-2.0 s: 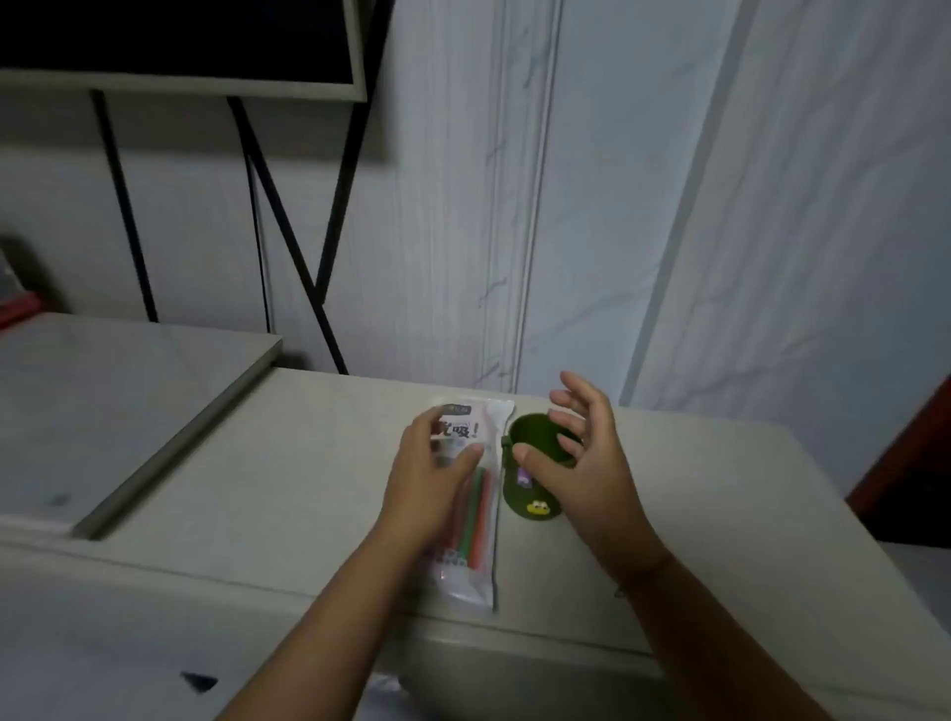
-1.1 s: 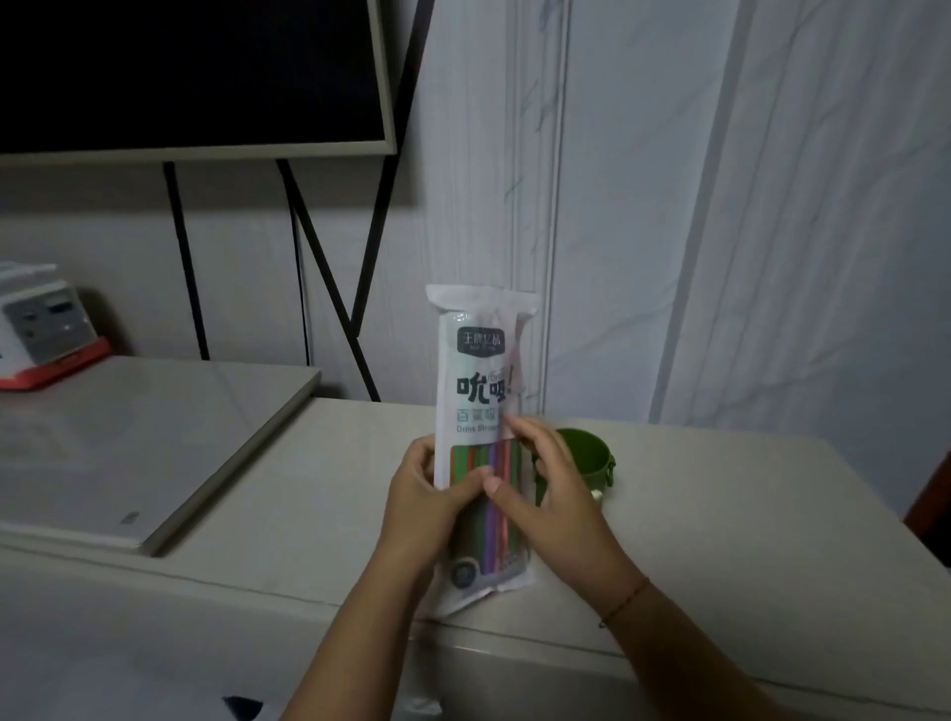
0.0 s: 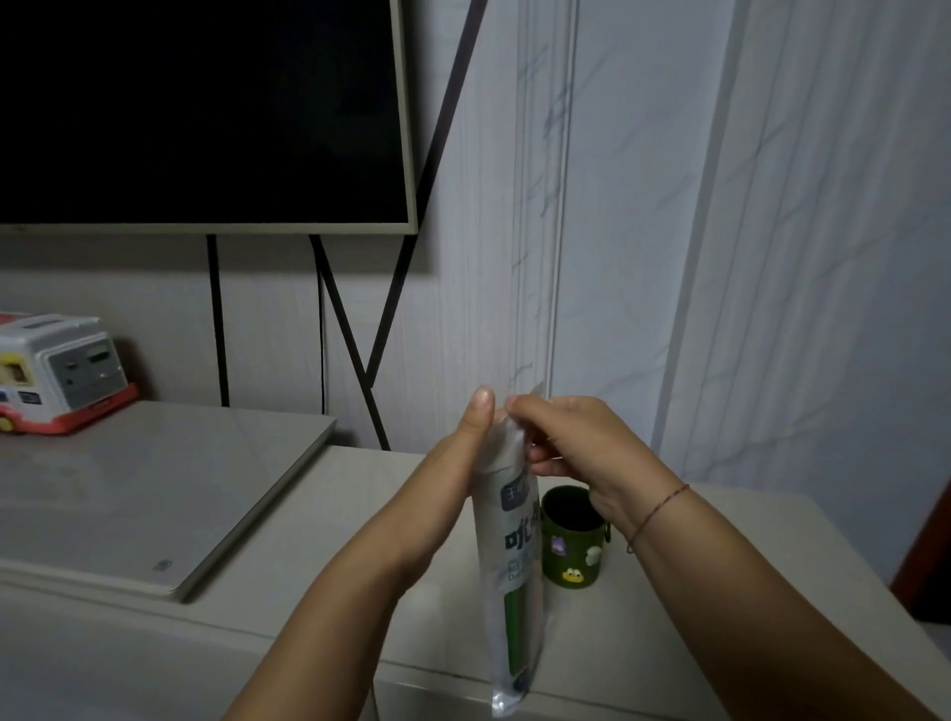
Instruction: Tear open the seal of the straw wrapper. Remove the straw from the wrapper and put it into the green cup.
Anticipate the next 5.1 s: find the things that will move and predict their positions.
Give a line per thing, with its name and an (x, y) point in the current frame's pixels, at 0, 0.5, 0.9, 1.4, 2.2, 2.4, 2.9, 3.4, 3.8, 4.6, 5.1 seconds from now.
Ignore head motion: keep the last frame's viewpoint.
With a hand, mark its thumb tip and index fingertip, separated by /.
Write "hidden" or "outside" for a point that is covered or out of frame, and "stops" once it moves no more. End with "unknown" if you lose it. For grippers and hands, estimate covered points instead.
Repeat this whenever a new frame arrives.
white plastic straw package: (508, 553) (507, 565) (511, 569) (519, 569) (524, 565) (519, 557) (513, 552) (522, 549) (547, 471) (499, 475) (464, 460)
left hand: (487, 387)/(554, 412) (511, 422)/(532, 435) (520, 421)/(530, 436) (517, 429)/(524, 448) (515, 436)/(527, 449) (486, 419)/(495, 434) (506, 394)/(503, 407) (496, 374)/(505, 398) (553, 508)/(570, 549) (489, 465)/(494, 451) (555, 483)/(532, 440)
right hand: (503, 399)/(503, 422) (508, 423)/(506, 443) (521, 432)/(517, 440) (535, 438)/(552, 451) (550, 436)/(577, 448) (560, 436)/(583, 443) (548, 415)/(549, 411) (523, 525)/(512, 488) (573, 453)/(570, 447) (617, 464)/(615, 457) (607, 476)/(579, 465)

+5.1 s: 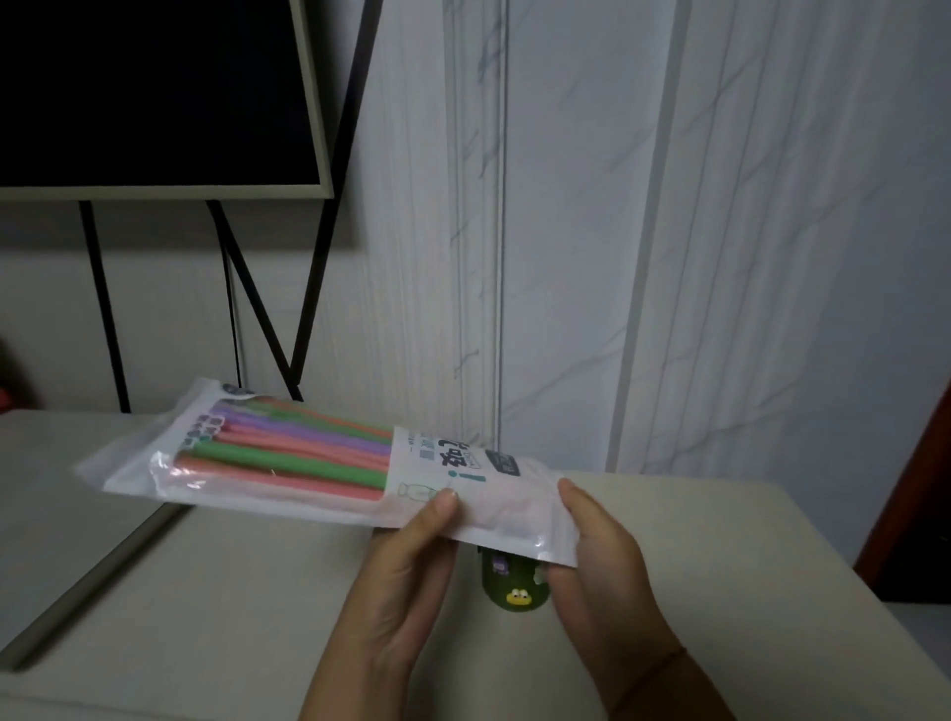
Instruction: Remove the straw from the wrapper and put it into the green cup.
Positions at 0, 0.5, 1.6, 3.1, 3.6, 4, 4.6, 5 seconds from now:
white plastic straw package: (354, 471) (339, 451) (340, 510) (317, 531) (327, 526) (271, 545) (250, 554) (258, 550)
bunch of green, orange and pink straws: hidden hidden (499, 478) (494, 482) (560, 490) (596, 479) (657, 478) (702, 491)
left hand: (471, 498)/(456, 439) (473, 518)/(454, 449) (420, 490)/(409, 474) (394, 500)/(383, 486) (408, 503)/(394, 487) (359, 501)/(344, 493) (343, 503)/(328, 500) (353, 502)/(335, 502)
right hand: (553, 478)/(519, 467) (547, 484)/(508, 486) (528, 484)/(529, 471) (560, 466)/(558, 469) (540, 471)/(525, 457) (608, 453)/(594, 457) (676, 449)/(664, 455) (715, 459)/(713, 470)

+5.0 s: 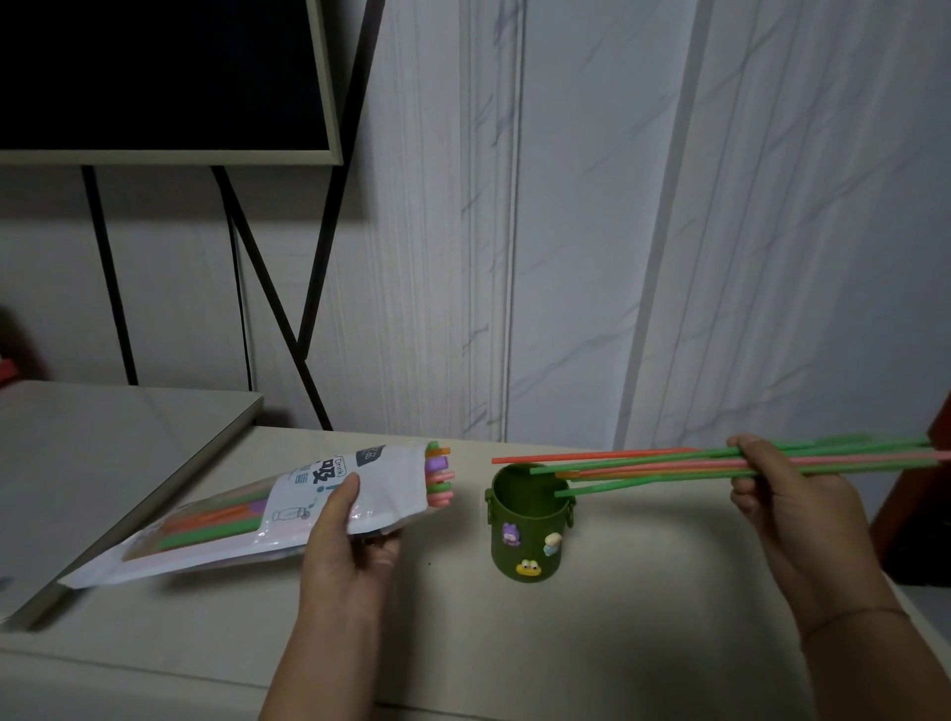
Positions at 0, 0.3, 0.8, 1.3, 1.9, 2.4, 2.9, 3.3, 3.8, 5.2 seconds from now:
white plastic straw package: (270, 516) (280, 513) (286, 510) (301, 502) (317, 497) (310, 484) (307, 486) (288, 503) (272, 511) (295, 504)
bunch of green, orange and pink straws: (721, 464) (743, 471) (711, 436) (640, 386) (587, 448) (589, 446) (588, 438) stops
bunch of pink and green straws: hidden hidden hidden hidden hidden hidden (485, 491) (470, 487) (494, 485) (595, 453)
left hand: (365, 472)/(347, 472) (374, 473)/(352, 472) (381, 475)/(358, 473) (394, 470)/(373, 465) (410, 472)/(391, 461) (408, 466)/(385, 448) (405, 466)/(382, 449) (378, 468)/(356, 459) (366, 472)/(342, 473) (387, 475)/(362, 470)
right hand: (735, 432)/(732, 444) (755, 439)/(753, 454) (715, 398)/(715, 416) (635, 358)/(637, 378) (571, 440)/(574, 442) (554, 471)/(563, 510) (473, 494)/(470, 481) (545, 461)/(535, 460) (557, 457)/(555, 455) (553, 451)/(538, 441)

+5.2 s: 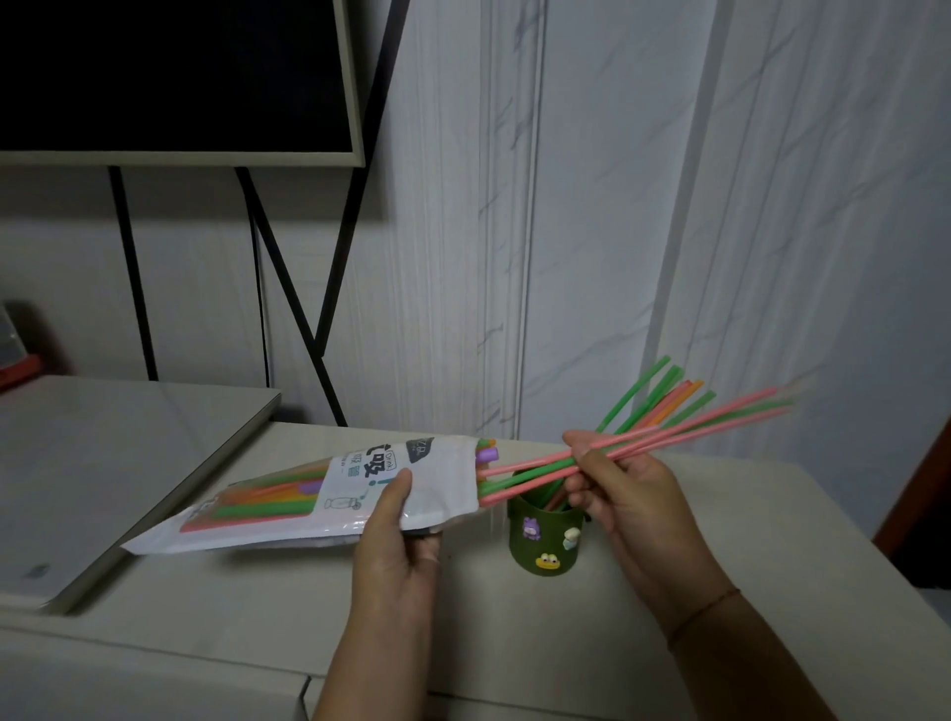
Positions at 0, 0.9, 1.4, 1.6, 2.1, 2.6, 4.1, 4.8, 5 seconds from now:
white plastic straw package: (324, 495) (324, 494) (312, 506) (313, 504) (324, 500) (330, 499) (354, 490) (331, 515) (325, 517)
bunch of pink and green straws: (617, 449) (648, 435) (675, 414) (712, 380) (622, 413) (605, 427) (618, 419) stops
bunch of pink, yellow and green straws: hidden hidden hidden hidden hidden hidden (526, 504) (532, 507) (544, 494)
left hand: (413, 469)/(387, 463) (416, 472)/(390, 464) (408, 478)/(383, 472) (407, 477)/(380, 473) (418, 476)/(390, 473) (422, 474)/(394, 471) (449, 474)/(428, 456) (428, 489)/(400, 475) (424, 490)/(395, 480)
right hand: (575, 446)/(561, 436) (582, 435)/(567, 430) (601, 420)/(591, 421) (639, 390)/(633, 396) (570, 443)/(569, 437) (590, 426)/(586, 428) (518, 503)/(519, 497) (578, 484)/(567, 480) (606, 462)/(592, 464)

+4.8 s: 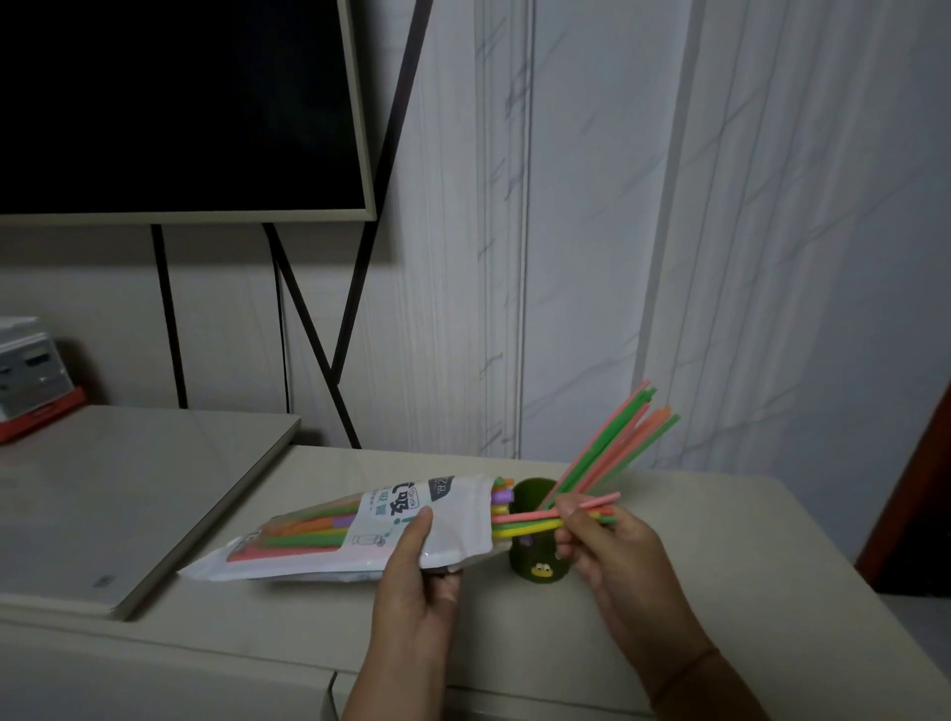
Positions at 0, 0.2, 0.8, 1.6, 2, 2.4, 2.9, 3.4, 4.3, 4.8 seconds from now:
white plastic straw package: (354, 531) (349, 533) (361, 523) (330, 526) (345, 519) (349, 521) (353, 516) (343, 529) (351, 527) (351, 529)
bunch of pink, yellow and green straws: (520, 522) (530, 510) (609, 488) (654, 446) (618, 461) (612, 466) (620, 451) stops
bunch of purple and yellow straws: hidden hidden hidden hidden hidden hidden (515, 503) (507, 500) (549, 495) (573, 492)
left hand: (435, 507)/(411, 495) (432, 509)/(407, 499) (444, 502)/(420, 491) (411, 501)/(390, 492) (426, 497)/(402, 491) (434, 500)/(409, 491) (440, 502)/(419, 486) (428, 510)/(404, 497) (435, 508)/(411, 496) (437, 514)/(413, 500)
right hand: (560, 502)/(551, 499) (583, 483)/(571, 485) (558, 486)/(544, 482) (605, 466)/(599, 476) (588, 471)/(583, 484) (577, 488)/(586, 500) (503, 504)/(504, 495) (558, 485)/(551, 478) (534, 487)/(526, 483) (533, 483)/(527, 483)

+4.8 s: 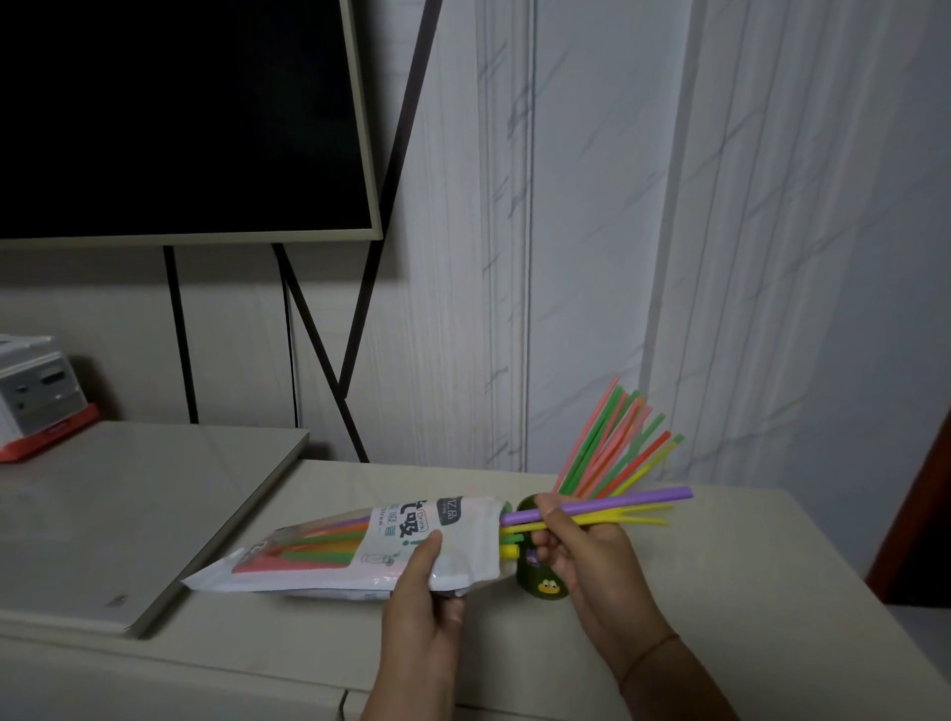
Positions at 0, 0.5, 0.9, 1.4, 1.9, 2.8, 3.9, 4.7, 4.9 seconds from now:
white plastic straw package: (361, 549) (352, 552) (355, 553) (330, 557) (340, 554) (357, 554) (367, 550) (378, 509) (378, 512)
bunch of purple and yellow straws: (580, 513) (595, 506) (618, 504) (669, 481) (641, 469) (596, 491) (574, 475) stops
left hand: (446, 533)/(421, 518) (435, 535)/(408, 520) (439, 536)/(415, 520) (409, 534)/(385, 524) (424, 531)/(401, 519) (438, 537)/(411, 521) (447, 532)/(422, 516) (483, 532)/(452, 502) (490, 536)/(455, 500)
right hand: (540, 503)/(534, 502) (556, 493)/(545, 499) (557, 497)/(546, 502) (622, 472)/(615, 476) (594, 482)/(588, 493) (594, 478)/(593, 494) (528, 534)/(524, 528) (549, 525)/(510, 519) (537, 523)/(499, 514)

